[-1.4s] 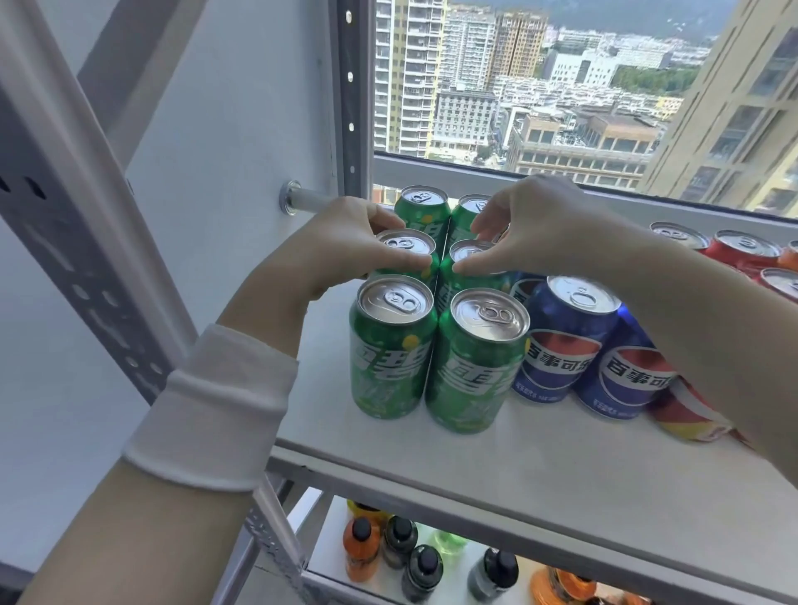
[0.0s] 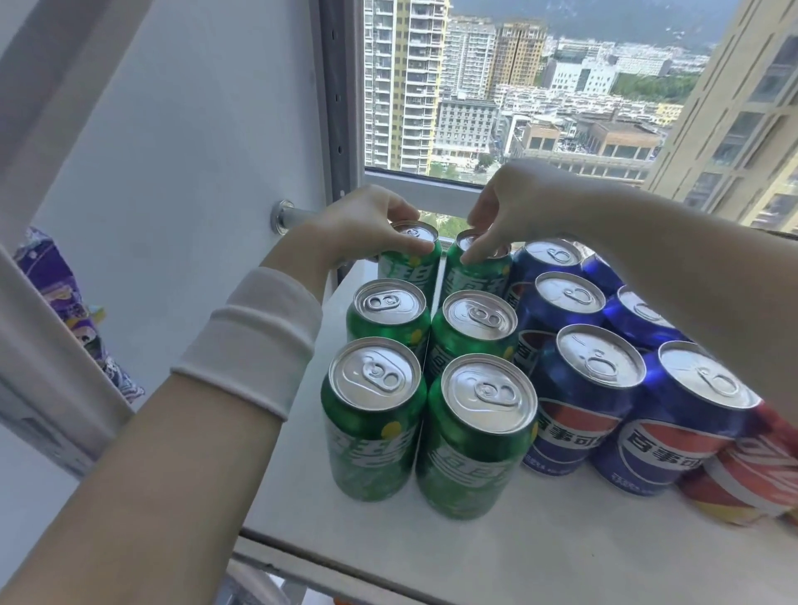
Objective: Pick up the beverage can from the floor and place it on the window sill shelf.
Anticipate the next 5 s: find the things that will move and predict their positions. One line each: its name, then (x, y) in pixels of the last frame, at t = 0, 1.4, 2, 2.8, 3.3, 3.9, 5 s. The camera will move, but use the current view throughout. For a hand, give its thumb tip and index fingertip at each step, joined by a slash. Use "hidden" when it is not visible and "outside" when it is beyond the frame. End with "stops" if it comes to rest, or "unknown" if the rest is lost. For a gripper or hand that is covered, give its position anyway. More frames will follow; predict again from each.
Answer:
blue Pepsi can: (579, 402) (579, 402) (562, 406) (556, 442) (544, 454) stops
blue Pepsi can: (673, 422) (673, 422) (665, 430) (685, 489) stops
blue Pepsi can: (560, 312) (560, 312) (560, 312) (560, 312) (560, 312) (563, 324) (578, 345)
blue Pepsi can: (642, 318) (642, 318) (642, 318) (642, 318) (642, 318) (638, 338) (657, 356)
left hand: (435, 248)/(420, 215) (692, 369)/(637, 264) (651, 390)/(581, 344) (688, 463)/(609, 387) (727, 448)/(648, 342) (604, 324)/(571, 276) (627, 361)/(586, 311)
right hand: (455, 262)/(466, 229) (687, 397)/(669, 304) (677, 402)/(728, 354) (710, 473)/(734, 391) (747, 409)/(726, 348) (618, 319)/(656, 315) (638, 360)/(668, 343)

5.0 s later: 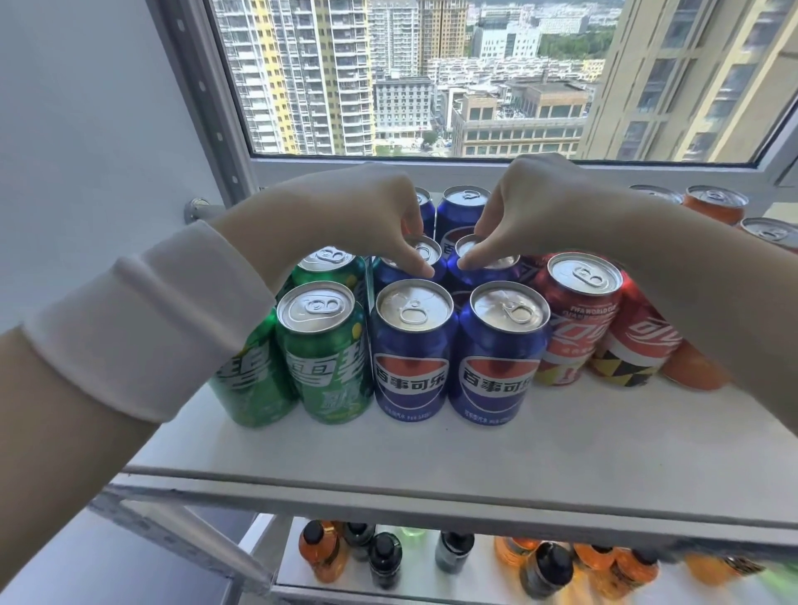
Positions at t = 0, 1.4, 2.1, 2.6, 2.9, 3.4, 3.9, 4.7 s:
blue Pepsi can: (423, 210) (406, 221) (409, 224) (428, 229) (443, 233) (443, 233) (443, 233) hidden
blue Pepsi can: (463, 212) (465, 221) (471, 224) (490, 224) (504, 224) stops
red Coca-Cola can: (574, 319) (574, 319) (574, 319) (574, 319) (574, 319) (570, 347) (574, 361) (577, 362)
red Coca-Cola can: (633, 339) (633, 339) (633, 339) (633, 339) (633, 339) (648, 346) (657, 354) (665, 354)
left hand: (441, 270)/(423, 239) (431, 229)/(432, 203) (435, 232)/(430, 208) (602, 249)/(575, 205) (625, 310)/(585, 244) (633, 324)/(567, 287) (646, 344)/(598, 277) (583, 253)/(557, 209)
right hand: (449, 267)/(481, 252) (449, 228)/(454, 188) (450, 236)/(461, 195) (619, 244)/(621, 199) (640, 307)/(639, 232) (661, 321)/(660, 245) (668, 335)/(662, 258) (598, 253)/(606, 205)

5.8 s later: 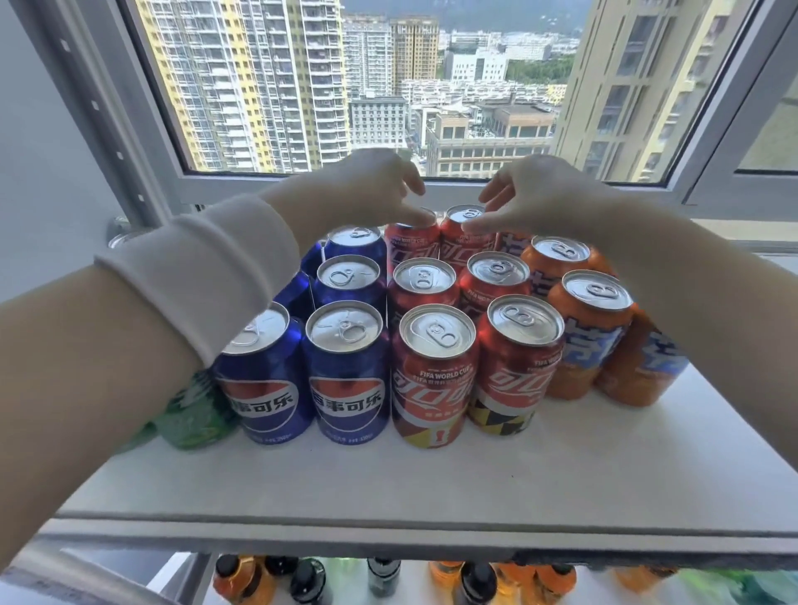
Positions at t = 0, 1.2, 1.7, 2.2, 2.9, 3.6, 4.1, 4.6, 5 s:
red Coca-Cola can: (466, 233) (479, 240) (476, 240) (483, 238) stops
orange Fanta can: (585, 334) (585, 334) (585, 334) (585, 334) (576, 340) (587, 367) (594, 370) stops
orange Fanta can: (642, 362) (642, 362) (642, 362) (642, 362) (652, 344) (670, 365) stops
orange Fanta can: (645, 265) (645, 265) (645, 265) (645, 265) (645, 265) (645, 265) (645, 265) (619, 271) (636, 276)
left hand: (437, 223)/(422, 195) (447, 254)/(434, 229) (448, 252)/(435, 231) (462, 238)/(445, 206) (639, 317)/(598, 254) (657, 344)/(607, 284) (677, 338)/(620, 269) (595, 265)/(573, 233) (603, 277)/(540, 258)
right hand: (457, 227)/(479, 203) (458, 246)/(479, 221) (459, 246)/(487, 232) (458, 237)/(487, 212) (661, 313)/(675, 259) (681, 338)/(690, 277) (735, 309)/(700, 261) (609, 259)/(624, 219) (626, 275)/(637, 229)

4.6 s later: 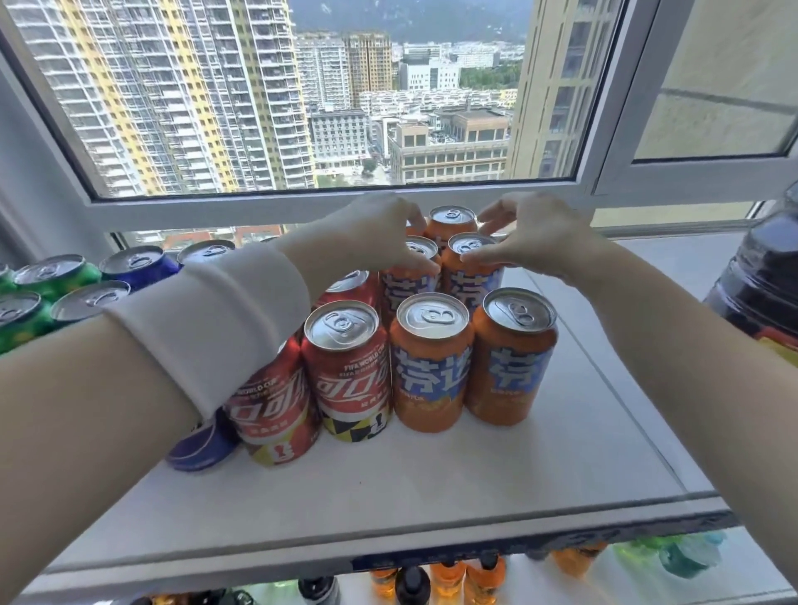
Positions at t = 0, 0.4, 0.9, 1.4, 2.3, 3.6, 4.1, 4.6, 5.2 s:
orange Fanta can: (398, 228) (398, 228) (398, 228) (398, 228) (410, 237) stops
orange Fanta can: (451, 223) (451, 223) (451, 223) (451, 223) (465, 236) stops
left hand: (435, 264)/(423, 234) (444, 275)/(394, 261) (449, 284)/(408, 257) (421, 222)/(409, 180) (438, 250)/(420, 225) unknown
right hand: (454, 256)/(476, 216) (463, 271)/(483, 225) (466, 276)/(493, 227) (448, 224)/(473, 191) (451, 243)/(465, 203) unknown

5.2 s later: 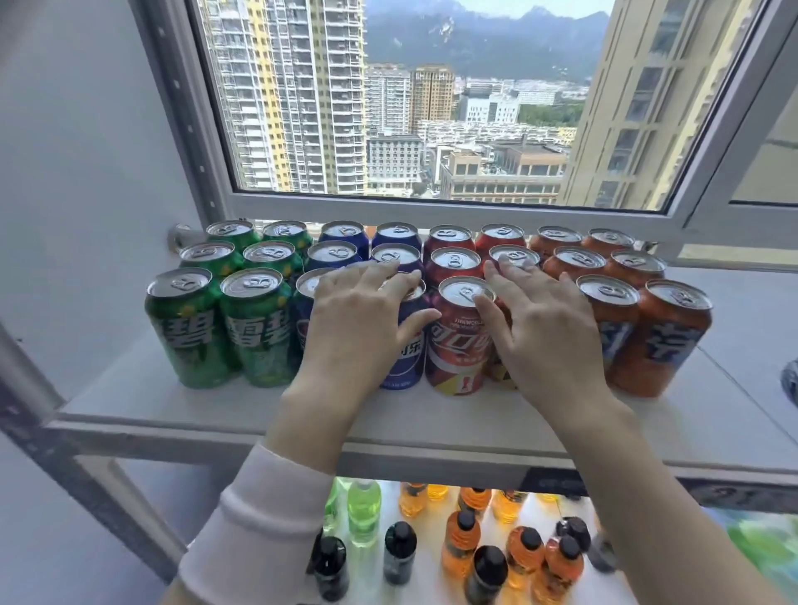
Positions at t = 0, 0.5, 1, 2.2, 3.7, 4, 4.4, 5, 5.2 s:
blue Pepsi can: (309, 306) (309, 306) (309, 306) (309, 306) (309, 306) (330, 330) (332, 331) (302, 356) (302, 356)
blue Pepsi can: (405, 349) (405, 349) (405, 349) (405, 349) (405, 349) (399, 334) (391, 336) (303, 360) (303, 360)
red Coca-Cola can: (459, 337) (462, 338) (464, 338) (478, 340) stops
red Coca-Cola can: (501, 362) (523, 333) (524, 333) (525, 324) stops
orange Fanta can: (606, 318) (606, 318) (606, 318) (596, 339) (600, 322) (600, 322) (600, 322) hidden hidden
left hand: (440, 311)/(410, 282) (474, 335)/(453, 270) (473, 337)/(454, 262) (620, 335)/(615, 282) (403, 309)/(385, 257) (348, 321)/(333, 272) (352, 319)/(328, 269) (198, 303)/(180, 260) (194, 307)/(183, 268)
right hand: (475, 292)/(487, 266) (519, 330)/(515, 286) (526, 327)/(524, 274) (684, 308)/(683, 286) (462, 328)/(468, 274) (386, 323)/(385, 275) (393, 324)/(388, 284) (225, 319)/(236, 268) (233, 319)/(238, 278)

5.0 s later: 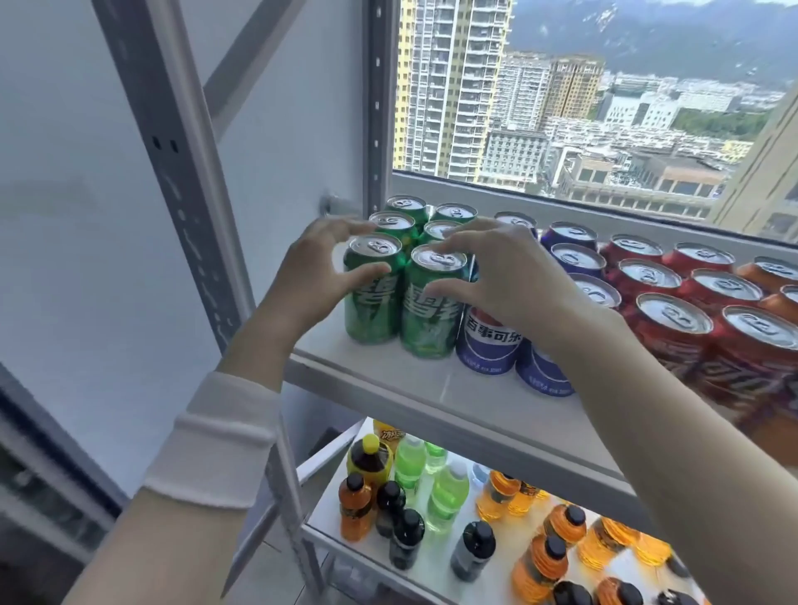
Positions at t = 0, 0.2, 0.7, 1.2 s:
green Sprite can: (433, 303) (423, 301) (417, 301) (417, 298)

